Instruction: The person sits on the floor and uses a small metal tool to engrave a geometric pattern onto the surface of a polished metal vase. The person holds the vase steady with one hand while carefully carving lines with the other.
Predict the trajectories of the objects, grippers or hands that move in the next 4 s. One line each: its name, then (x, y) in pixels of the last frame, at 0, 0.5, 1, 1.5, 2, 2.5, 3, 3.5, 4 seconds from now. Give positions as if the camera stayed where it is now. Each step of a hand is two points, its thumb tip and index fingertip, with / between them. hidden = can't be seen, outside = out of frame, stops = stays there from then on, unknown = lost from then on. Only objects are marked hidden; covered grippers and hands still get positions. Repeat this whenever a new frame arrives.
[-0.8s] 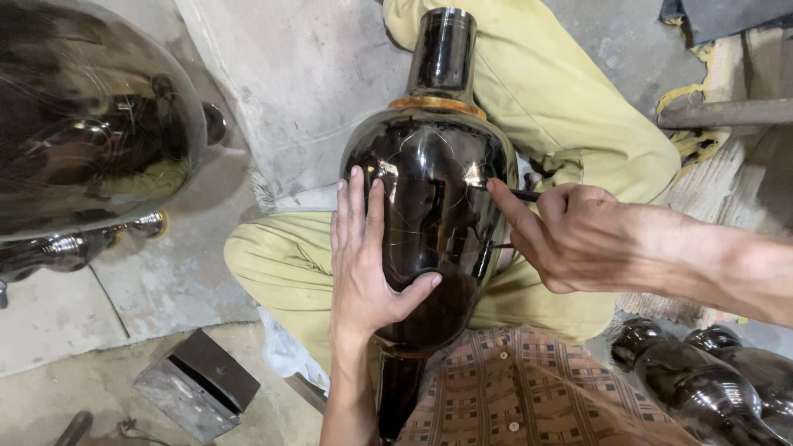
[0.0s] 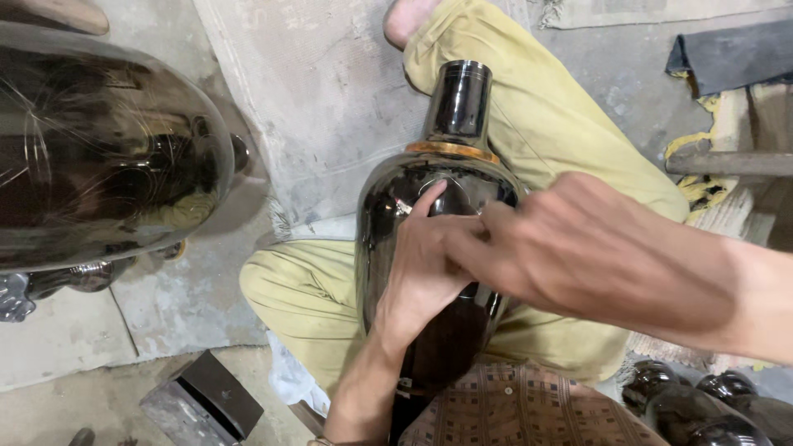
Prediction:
dark polished vase with gold neck ring: (439, 248) (435, 234) (433, 218) (434, 214) stops
small two-pronged metal engraving tool: (528, 215) (523, 199) (518, 167) (515, 177) (540, 183) (553, 246) (523, 201) (528, 185) (553, 215)
left hand: (489, 261)/(491, 233) (481, 253)/(432, 203) (484, 259)/(481, 213) (484, 261)/(483, 221) (481, 266)/(482, 229) (483, 268)/(486, 230) stops
right hand: (529, 224)/(506, 231) (561, 195)/(482, 184) (524, 225)/(481, 165) (530, 228)/(485, 178) (528, 242)/(510, 180) (527, 255)/(528, 194) (528, 239)/(488, 190) (524, 234)/(498, 179) (522, 256)/(529, 197)

